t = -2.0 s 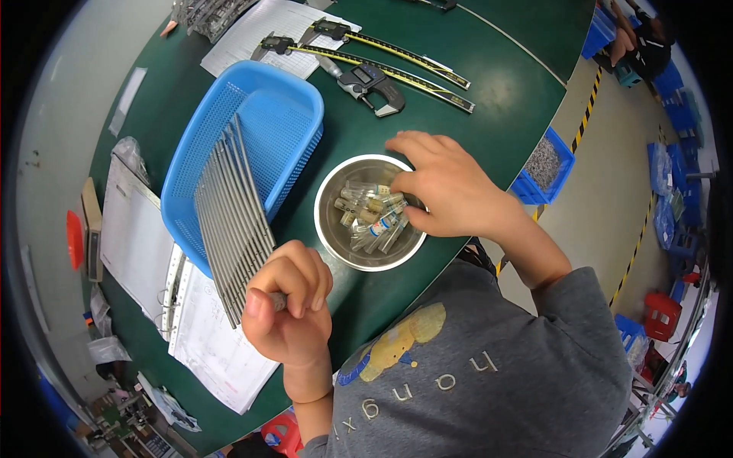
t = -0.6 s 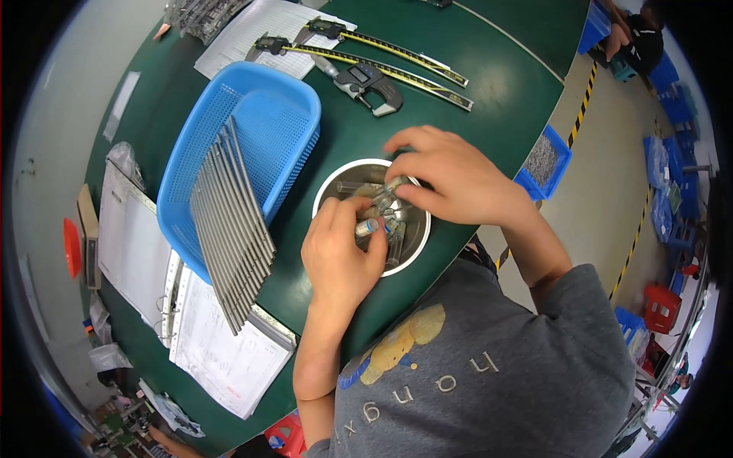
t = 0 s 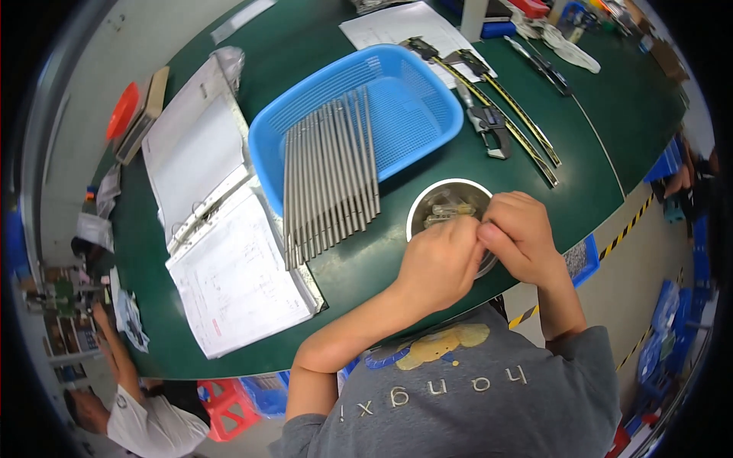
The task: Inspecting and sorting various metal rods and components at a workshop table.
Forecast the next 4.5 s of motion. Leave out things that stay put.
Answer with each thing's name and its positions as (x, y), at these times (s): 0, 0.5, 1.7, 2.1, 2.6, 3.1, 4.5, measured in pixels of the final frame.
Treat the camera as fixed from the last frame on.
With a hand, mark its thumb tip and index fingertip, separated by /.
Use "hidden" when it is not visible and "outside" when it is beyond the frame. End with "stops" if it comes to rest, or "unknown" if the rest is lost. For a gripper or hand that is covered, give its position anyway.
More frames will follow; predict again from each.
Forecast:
thin metal pin gauge: hidden hidden (384, 189) (379, 195) (383, 202) (380, 192) (369, 189)
left hand: (477, 243)/(470, 230) (476, 246)/(462, 232) (377, 222)/(380, 217) (374, 229)/(381, 217) (374, 227)/(380, 215) (382, 221)/(380, 217) (378, 233)/(381, 217)
right hand: (476, 234)/(490, 230) (492, 223)/(476, 197) (387, 172)/(392, 165) (381, 182)/(386, 172) (389, 193)/(389, 187) (384, 175)/(390, 169) (377, 175)/(377, 172)

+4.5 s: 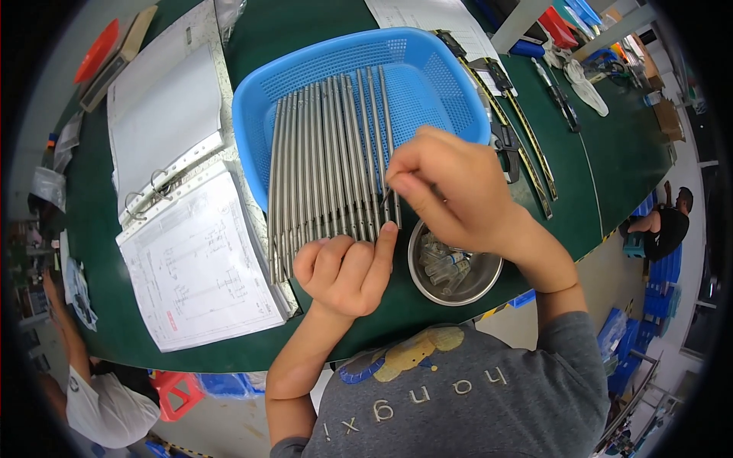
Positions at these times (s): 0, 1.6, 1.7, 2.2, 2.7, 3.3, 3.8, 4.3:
thin metal pin gauge: (386, 196) (378, 198) (379, 207) (376, 211) stops
left hand: (378, 241)/(385, 225) (369, 243)/(376, 230) (369, 244)/(374, 235) (368, 242)/(373, 237) (375, 243)/(377, 239) (364, 245)/(374, 235) (357, 250)/(367, 240) (354, 254)/(365, 237)
right hand: (398, 181)/(400, 178) (389, 188)/(391, 186) (390, 193)/(394, 190) (388, 197)/(394, 190) (384, 204)/(388, 199) (382, 196)/(388, 189) unknown

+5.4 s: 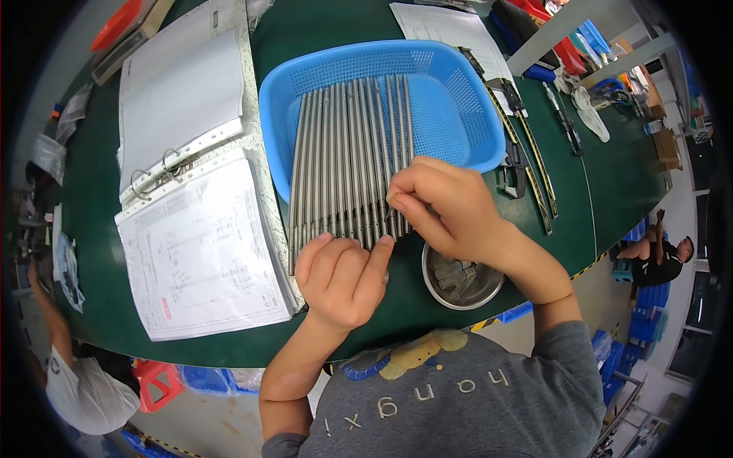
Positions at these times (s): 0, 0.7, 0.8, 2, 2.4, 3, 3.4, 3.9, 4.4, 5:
thin metal pin gauge: (388, 213) (385, 214) (385, 212) (378, 217) (372, 225) (369, 223) (368, 219) hidden hidden (361, 224)
left hand: (373, 255)/(382, 237) (377, 255)/(383, 236) (376, 253)/(382, 236) (364, 248)/(368, 241) (364, 247)/(366, 248) (365, 246)/(367, 244) (350, 256)/(356, 246) (351, 261)/(361, 245) (352, 258)/(362, 244) (356, 256)/(365, 246)
right hand: (395, 203)/(402, 197) (401, 195)/(405, 192) (396, 198)/(401, 195) (388, 204)/(393, 201) (385, 211)/(384, 209) (378, 218)/(381, 213) (381, 205)/(382, 205) (369, 225)/(370, 215) (370, 224)/(363, 219) (366, 209)/(369, 205)

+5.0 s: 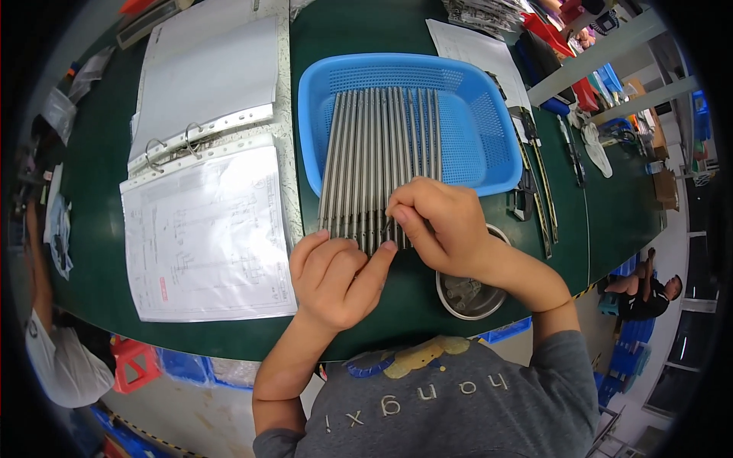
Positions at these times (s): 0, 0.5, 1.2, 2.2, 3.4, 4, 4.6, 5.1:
thin metal pin gauge: (387, 226) (380, 231) (380, 225) (369, 226) (362, 233) (362, 224) (362, 232) (366, 223)
left hand: (374, 257)/(386, 248) (370, 269)/(379, 247) (362, 258)/(371, 253) (358, 259)/(367, 254) (346, 263)/(353, 258) (348, 262)/(352, 257) stops
right hand: (393, 212)/(397, 208) (389, 228)/(390, 223) (389, 211)/(391, 210) (385, 212)/(385, 210) (373, 219)/(372, 217) (374, 228)/(368, 222) (374, 226)/(373, 223) (374, 214)/(374, 212)

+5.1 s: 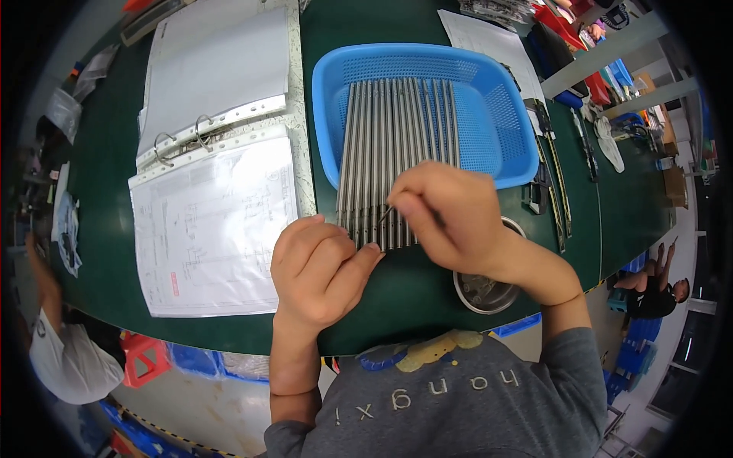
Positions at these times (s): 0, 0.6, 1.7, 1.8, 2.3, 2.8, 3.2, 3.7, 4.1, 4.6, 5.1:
thin metal pin gauge: (385, 214) (370, 228) (365, 223) (365, 225) (363, 221) (361, 217) (352, 222) (353, 230) hidden hidden hidden
left hand: (370, 255)/(368, 251) (356, 252)/(358, 248) (354, 253)/(355, 249) (354, 252)/(355, 250) (356, 251)/(351, 251) (354, 257)/(351, 249) (343, 262)/(343, 251) (343, 261)/(342, 252) (339, 265)/(345, 248) (339, 260)/(345, 245) (348, 261)/(347, 248)
right hand: (394, 205)/(393, 203) (386, 216)/(384, 212) (379, 212)/(379, 208) (379, 213)/(379, 209) (375, 222)/(374, 218) (374, 204)/(374, 199) (365, 210)/(365, 207) (368, 227)/(369, 223) (364, 226)/(367, 222) (359, 223)/(366, 223) (369, 224)/(373, 224)

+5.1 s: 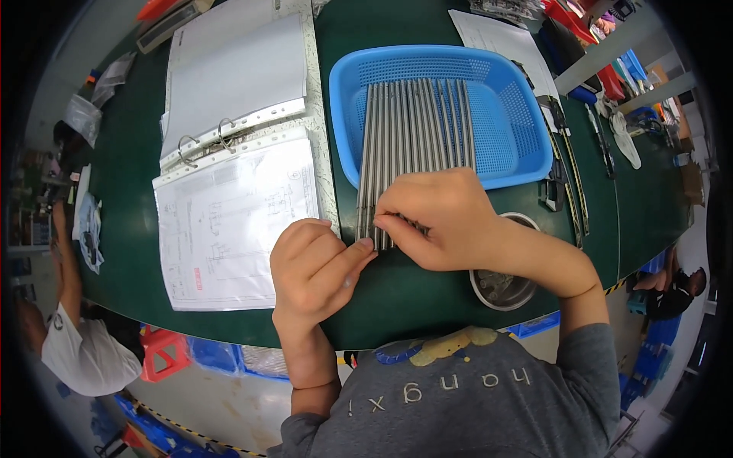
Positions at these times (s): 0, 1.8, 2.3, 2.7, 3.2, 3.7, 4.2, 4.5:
thin metal pin gauge: hidden (535, 182) (501, 172) (396, 134) (452, 159) (498, 183) (484, 175) (483, 161)
long steel rod: (363, 163) (422, 186) (418, 195) (335, 201) (378, 222) (400, 196) (404, 200) (402, 190)
small clear gauge vial: hidden (410, 227) (399, 221) (393, 218) (386, 213) (379, 209) (390, 222) (394, 218)
left hand: (367, 256)/(365, 243) (476, 208)/(492, 141) (460, 209)/(480, 164) (348, 173)/(378, 125) (348, 174)/(370, 132) (436, 188)/(448, 137) (454, 200)/(457, 151) (451, 191)/(450, 142)
right hand: (387, 219)/(391, 219) (545, 203)/(531, 205) (503, 193)/(505, 207) (490, 266)/(532, 222) (563, 167)/(551, 185) (511, 210)/(515, 216) (491, 205)/(509, 214) (492, 191)/(513, 207)

